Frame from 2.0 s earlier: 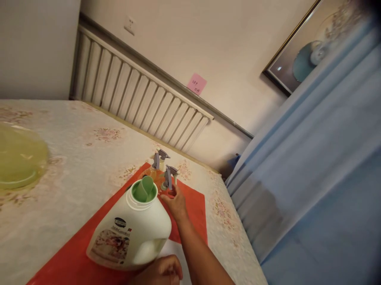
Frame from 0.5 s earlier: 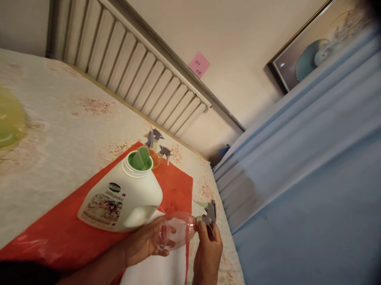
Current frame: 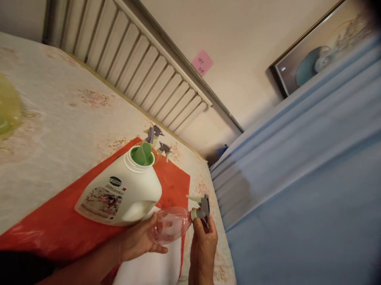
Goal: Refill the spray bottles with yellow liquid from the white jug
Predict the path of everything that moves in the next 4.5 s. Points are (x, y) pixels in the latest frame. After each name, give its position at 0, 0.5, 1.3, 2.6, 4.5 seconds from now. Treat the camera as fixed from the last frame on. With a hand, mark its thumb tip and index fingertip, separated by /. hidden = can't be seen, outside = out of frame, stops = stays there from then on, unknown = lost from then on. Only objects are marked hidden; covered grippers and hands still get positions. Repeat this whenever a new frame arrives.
clear pink bottle: (171, 225) (172, 225) (175, 226) (174, 230) (174, 240)
gray trigger spray head with tube: (202, 209) (203, 208) (206, 210) (207, 213) (171, 192)
right hand: (196, 216)/(199, 207) (198, 216)/(202, 206) (201, 217)/(206, 207) (201, 220)/(205, 214) (183, 201)/(183, 201)

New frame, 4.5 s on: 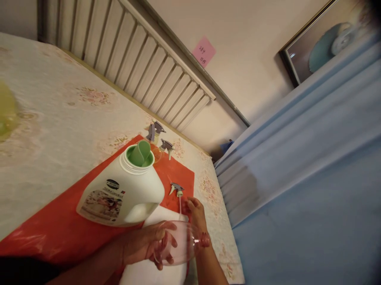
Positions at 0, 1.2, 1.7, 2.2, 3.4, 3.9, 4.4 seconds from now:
white jug with green spout: (123, 190) (123, 190) (123, 190) (123, 190) (109, 187) (129, 147) (209, 195)
clear pink bottle: (179, 243) (165, 248) (151, 263) (141, 267) (152, 258) (147, 261) (133, 229)
left hand: (165, 230)/(175, 229) (165, 262)/(175, 226) (151, 271)/(168, 235) (141, 277)/(159, 248) outside/(153, 264) outside/(153, 261) (134, 232)/(147, 207)
right hand: (187, 200)/(187, 200) (173, 266)/(174, 227) (171, 263)/(170, 231) (166, 212)/(170, 195) (123, 204)/(128, 186) (140, 164)/(152, 166) (232, 197)/(236, 207)

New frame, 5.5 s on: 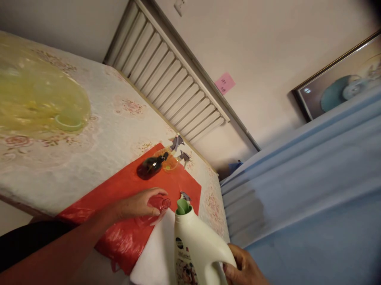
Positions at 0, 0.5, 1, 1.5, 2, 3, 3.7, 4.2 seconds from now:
left hand: (156, 212)/(168, 196) (163, 207)/(169, 201) stops
right hand: (225, 266)/(217, 266) (227, 253)/(217, 262) (224, 250)/(218, 260) (224, 246)/(220, 258) (224, 244)/(220, 257) stops

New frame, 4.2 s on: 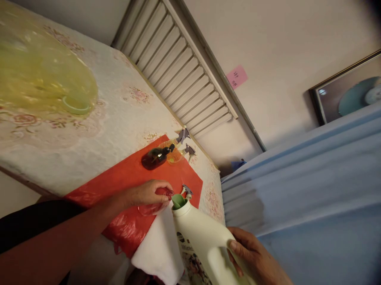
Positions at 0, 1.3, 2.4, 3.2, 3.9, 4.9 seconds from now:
white jug with green spout: (205, 245) (206, 245) (206, 246) (214, 258) (203, 259) (215, 231)
right hand: (228, 240)/(223, 250) (227, 241)/(226, 252) (227, 239)/(226, 252) (230, 239)/(235, 258) (224, 252)/(227, 268) (228, 256)/(233, 244)

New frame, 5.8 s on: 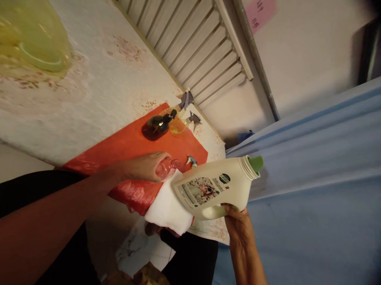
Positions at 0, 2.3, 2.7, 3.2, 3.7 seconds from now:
white jug with green spout: (214, 188) (160, 136) stops
clear pink bottle: (163, 169) (183, 193) (184, 191) (184, 187) hidden
gray trigger spray head with tube: (192, 162) (193, 161) (196, 159) (254, 170) (219, 173)
left hand: (168, 177)/(171, 165) (177, 202)/(188, 187) (180, 200)/(190, 182) (181, 194)/(191, 181) unknown
right hand: (226, 207)/(231, 197) (195, 165)/(197, 168) (196, 161)/(198, 165) (243, 170)/(245, 163) (216, 175)/(220, 167)

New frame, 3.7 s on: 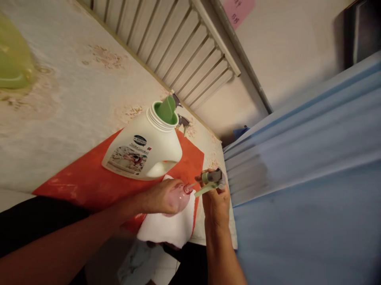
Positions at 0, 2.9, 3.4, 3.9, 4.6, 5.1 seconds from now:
gray trigger spray head with tube: (211, 179) (195, 187) (198, 185) (200, 189) (199, 188) (198, 191)
right hand: (207, 183)/(211, 173) (192, 200)/(199, 192) (191, 198)/(197, 196) (199, 205)/(199, 196) (191, 200)/(194, 194) (193, 201)/(196, 197)

